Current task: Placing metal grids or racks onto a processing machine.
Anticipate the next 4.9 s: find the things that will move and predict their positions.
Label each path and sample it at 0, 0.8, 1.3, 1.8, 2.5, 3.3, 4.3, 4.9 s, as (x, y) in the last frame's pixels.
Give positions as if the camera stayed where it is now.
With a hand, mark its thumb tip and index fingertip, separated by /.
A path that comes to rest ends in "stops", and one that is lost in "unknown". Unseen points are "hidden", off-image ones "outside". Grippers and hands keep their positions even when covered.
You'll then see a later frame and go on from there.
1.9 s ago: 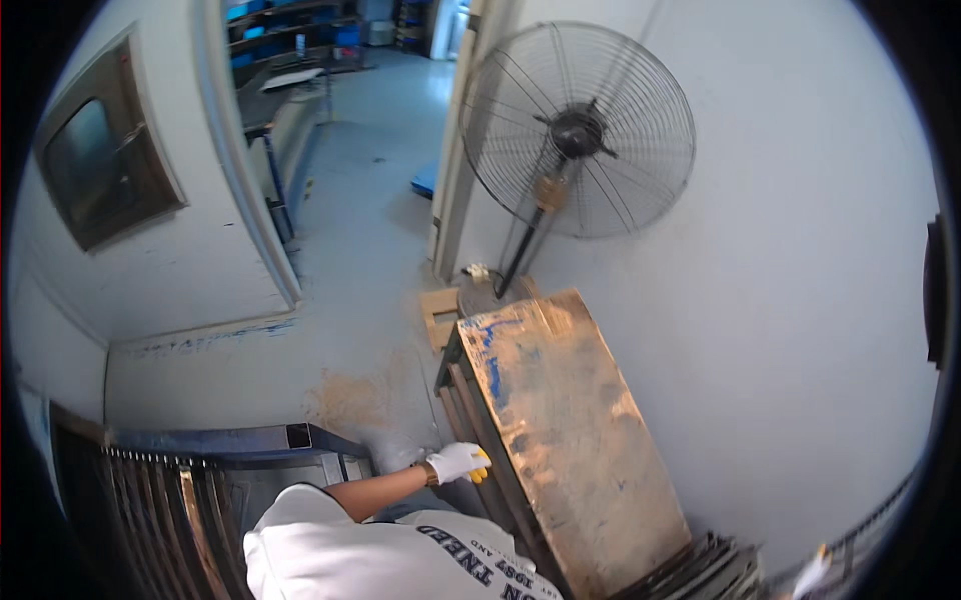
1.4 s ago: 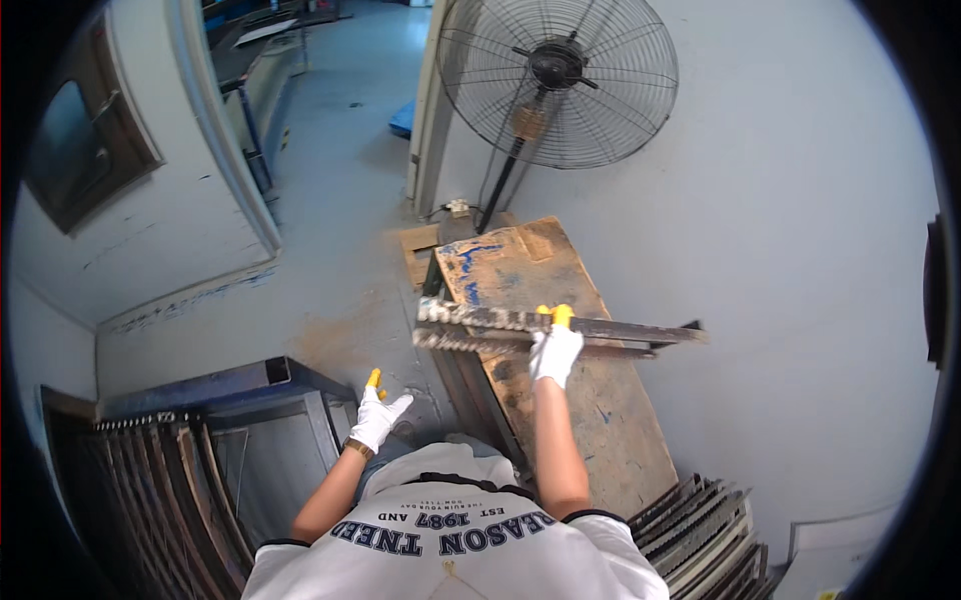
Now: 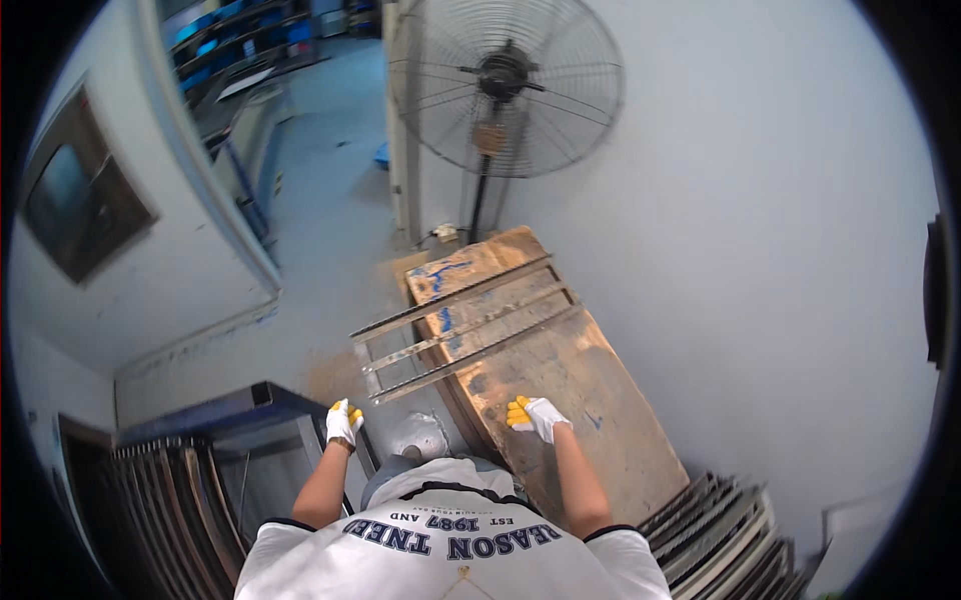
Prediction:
left hand: (343, 401)/(346, 402) (353, 492)/(364, 495) (352, 467)/(361, 474) (329, 500)/(322, 502) (387, 566)/(382, 571) (406, 586)/(401, 593) outside (414, 589)/(394, 592)
right hand: (520, 399)/(513, 407) (617, 325)/(619, 328) (611, 360)/(609, 365) (600, 337)/(602, 342) (456, 380)/(471, 373) (491, 389)/(495, 391) (467, 392)/(476, 385) (470, 376)/(475, 374)

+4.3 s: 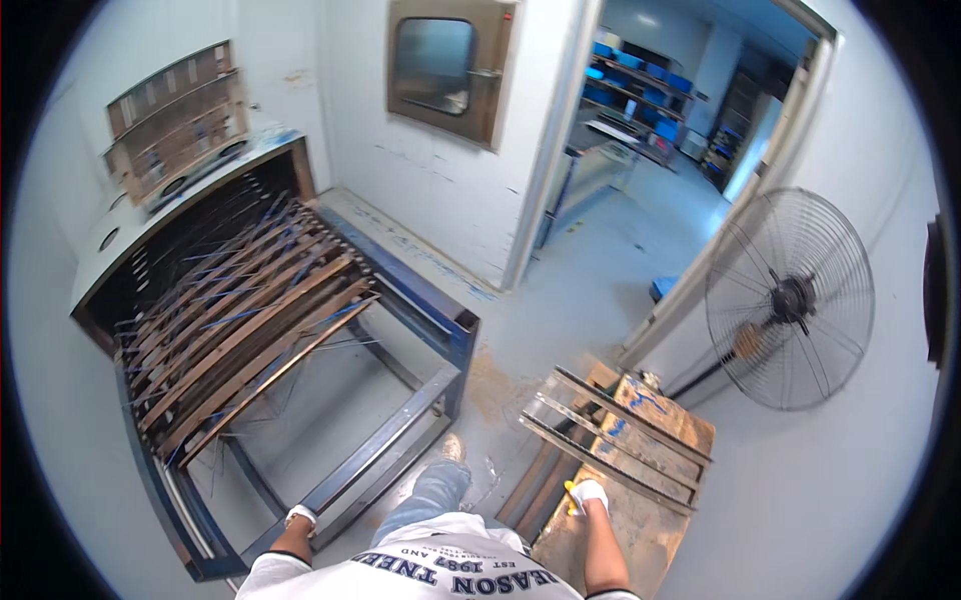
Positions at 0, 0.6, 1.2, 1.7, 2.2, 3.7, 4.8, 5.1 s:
left hand: (311, 534)/(308, 528) (328, 524)/(312, 506) (329, 522)/(312, 503) (330, 520)/(312, 500) (332, 522)/(315, 503) (327, 525)/(317, 515) (331, 516)/(318, 505) (333, 519)/(316, 502)
right hand: (566, 490)/(574, 493) (573, 486)/(577, 489) (583, 489)/(585, 492) (579, 484)/(578, 489) (578, 487)/(574, 490) (581, 479)/(573, 482) (592, 477)/(581, 485) (595, 478)/(583, 485)

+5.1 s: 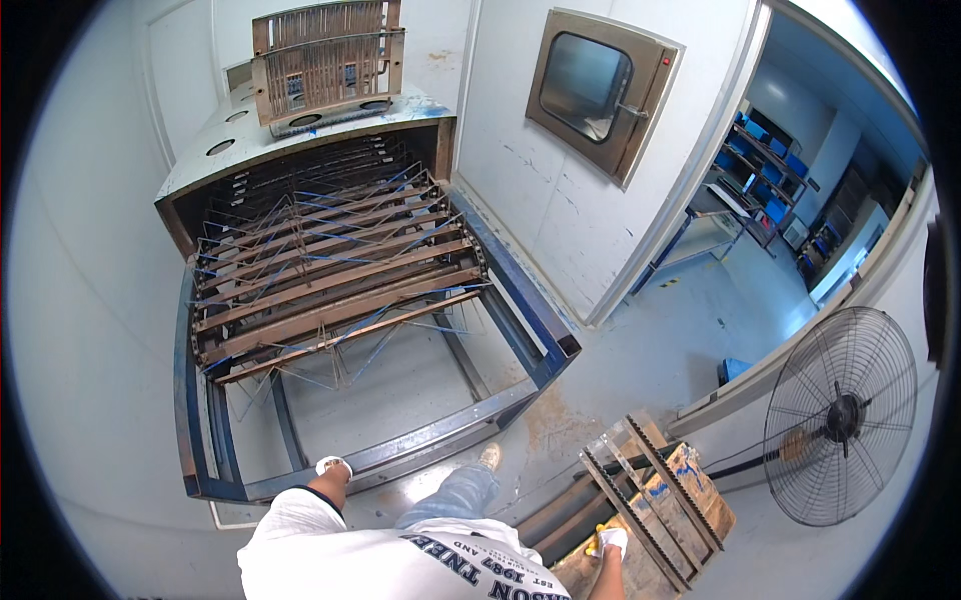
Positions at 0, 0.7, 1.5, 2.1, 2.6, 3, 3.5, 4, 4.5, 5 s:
left hand: (347, 486)/(335, 464) (343, 481)/(337, 469) (316, 483)/(313, 481) (324, 478)/(311, 470) (328, 481)/(318, 471) (331, 480)/(320, 471) (326, 480)/(316, 473) (329, 478)/(317, 474) (322, 482)/(309, 476) (314, 478)/(306, 473)
right hand: (609, 525)/(596, 528) (600, 529)/(597, 530) (597, 521)/(601, 528) (593, 527)/(588, 531) (530, 568)/(531, 560) (545, 564)/(547, 559) (511, 522)/(507, 512) (460, 501)/(456, 494) (459, 514)/(451, 501) (438, 528)/(429, 520)

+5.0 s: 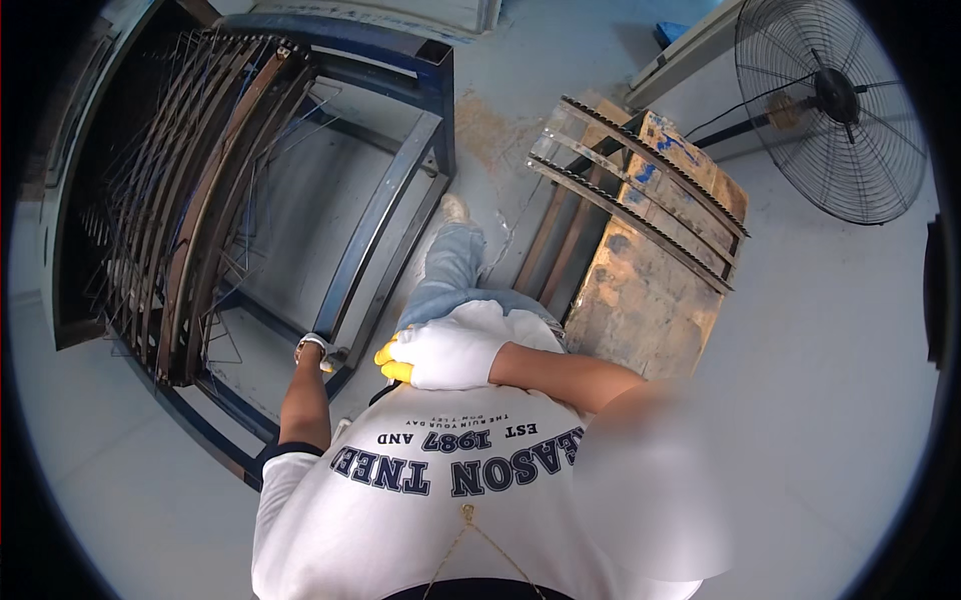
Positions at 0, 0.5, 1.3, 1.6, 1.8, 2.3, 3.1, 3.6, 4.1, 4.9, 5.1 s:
right hand: (401, 380)/(392, 371) (560, 242)/(558, 245) (588, 248)/(589, 257) (595, 247)/(601, 254) (600, 252)/(602, 258) (595, 245)/(594, 251) (589, 242)/(588, 255) (592, 245)/(589, 253) (591, 243)/(592, 249) stops

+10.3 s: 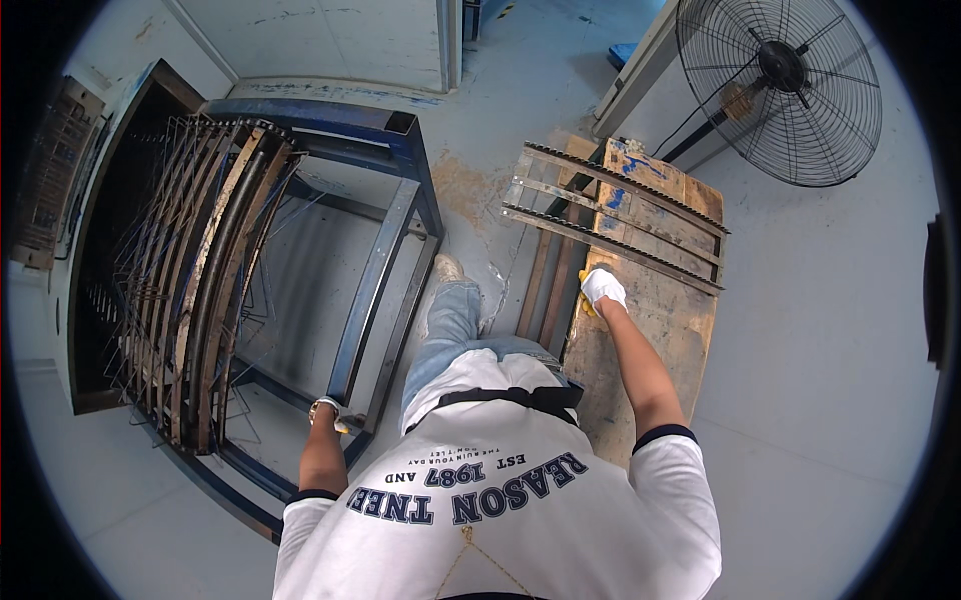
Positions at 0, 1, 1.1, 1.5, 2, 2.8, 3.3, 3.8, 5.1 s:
left hand: (344, 419)/(338, 427) (350, 394)/(339, 387) (352, 404)/(349, 404) (354, 382)/(345, 375) (348, 384)/(338, 374) (350, 407)/(341, 405) (342, 369)/(331, 357) (345, 397)/(330, 389) (346, 391)/(333, 384)
right hand: (582, 278)/(589, 284) (588, 279)/(595, 275) (609, 262)/(610, 252) (587, 184)/(585, 173) (610, 227)/(608, 215) unknown

